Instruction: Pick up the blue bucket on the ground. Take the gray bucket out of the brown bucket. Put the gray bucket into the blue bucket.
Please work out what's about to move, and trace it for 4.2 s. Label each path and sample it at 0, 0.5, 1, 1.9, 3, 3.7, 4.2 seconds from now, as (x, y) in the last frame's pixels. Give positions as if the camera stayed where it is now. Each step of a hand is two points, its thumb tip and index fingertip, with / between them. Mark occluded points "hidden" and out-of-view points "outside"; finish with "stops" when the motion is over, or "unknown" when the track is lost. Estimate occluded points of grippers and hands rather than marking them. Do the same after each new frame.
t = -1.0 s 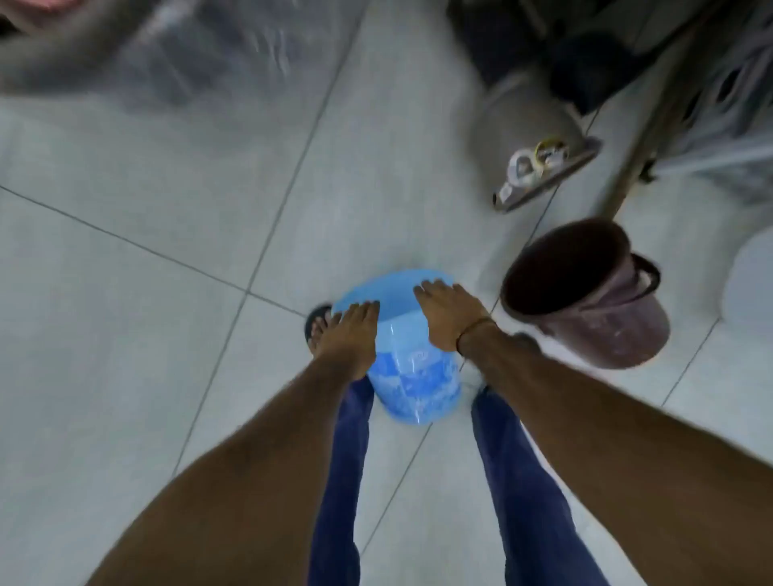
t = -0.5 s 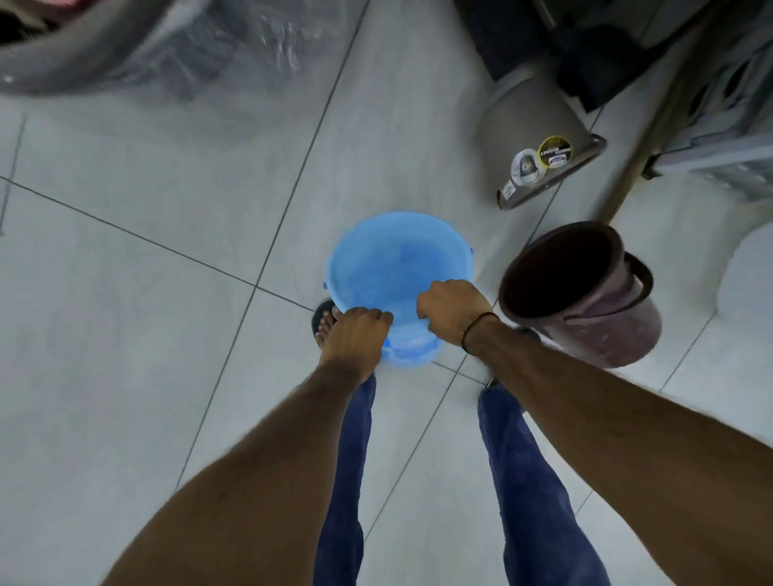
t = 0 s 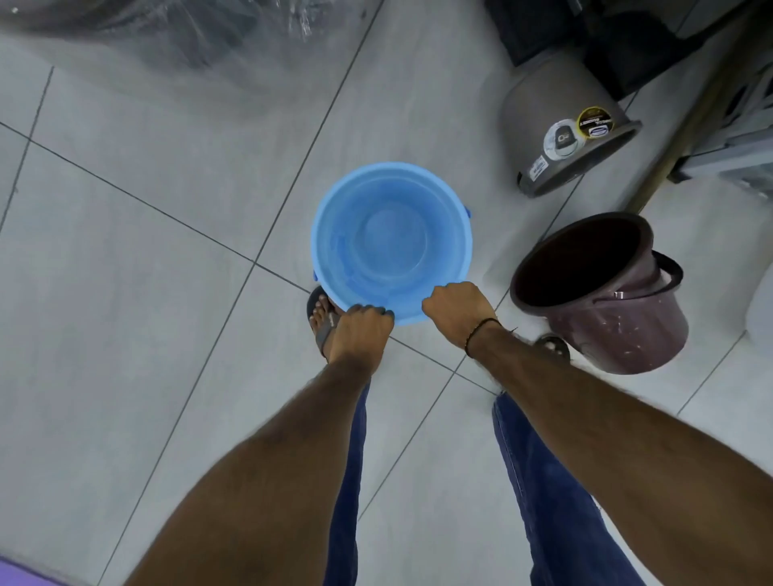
light blue plastic bucket: (391, 243) (357, 243) stops
dark brown plastic bucket: (598, 291) (612, 301) (630, 297) (650, 310) (634, 322) stops
small gray bucket with stickers: (565, 126) (565, 126) (565, 126) (565, 126) (582, 144) (429, 224) (382, 268)
left hand: (364, 333)/(380, 323) (545, 318)/(538, 291) (633, 345)/(637, 327) (555, 309)/(597, 304) (571, 138)/(578, 145) (333, 341)/(375, 319) (323, 292)/(326, 278)
right hand: (452, 307)/(439, 309) (617, 291)/(606, 267) (693, 322)/(684, 323) (621, 375)/(612, 366) (566, 161)/(561, 162) (438, 331)/(423, 324) (389, 304)/(398, 305)

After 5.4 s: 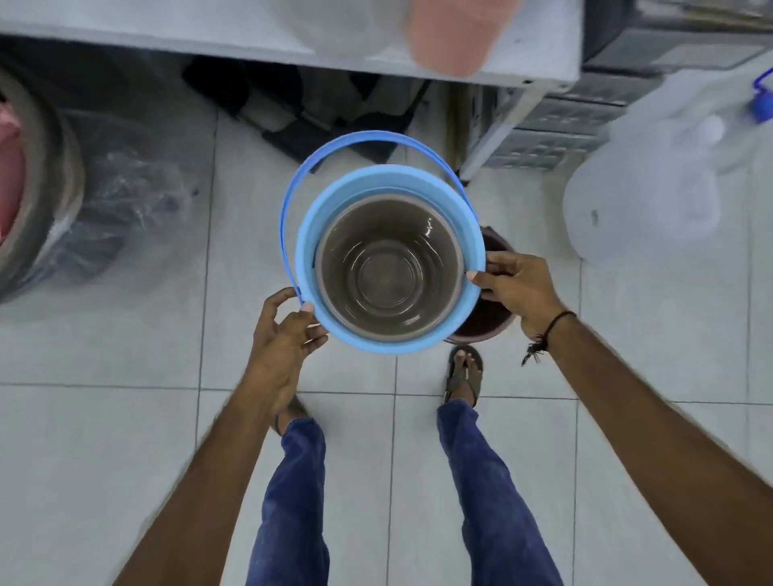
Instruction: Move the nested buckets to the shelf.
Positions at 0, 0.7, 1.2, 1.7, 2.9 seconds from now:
light blue plastic bucket: (390, 260) (476, 294) (469, 294) (342, 291) hidden
dark brown plastic bucket: (486, 308) hidden hidden (367, 330) hidden
small gray bucket with stickers: (389, 267) (494, 293) (482, 295) (339, 308) hidden
left hand: (314, 304)/(306, 291) (444, 317)/(428, 310) (451, 327)/(440, 330) (269, 347)/(273, 354) unknown
right hand: (468, 277)/(471, 263) (531, 304)/(535, 299) (519, 305)/(524, 293) (408, 307)/(424, 293) unknown

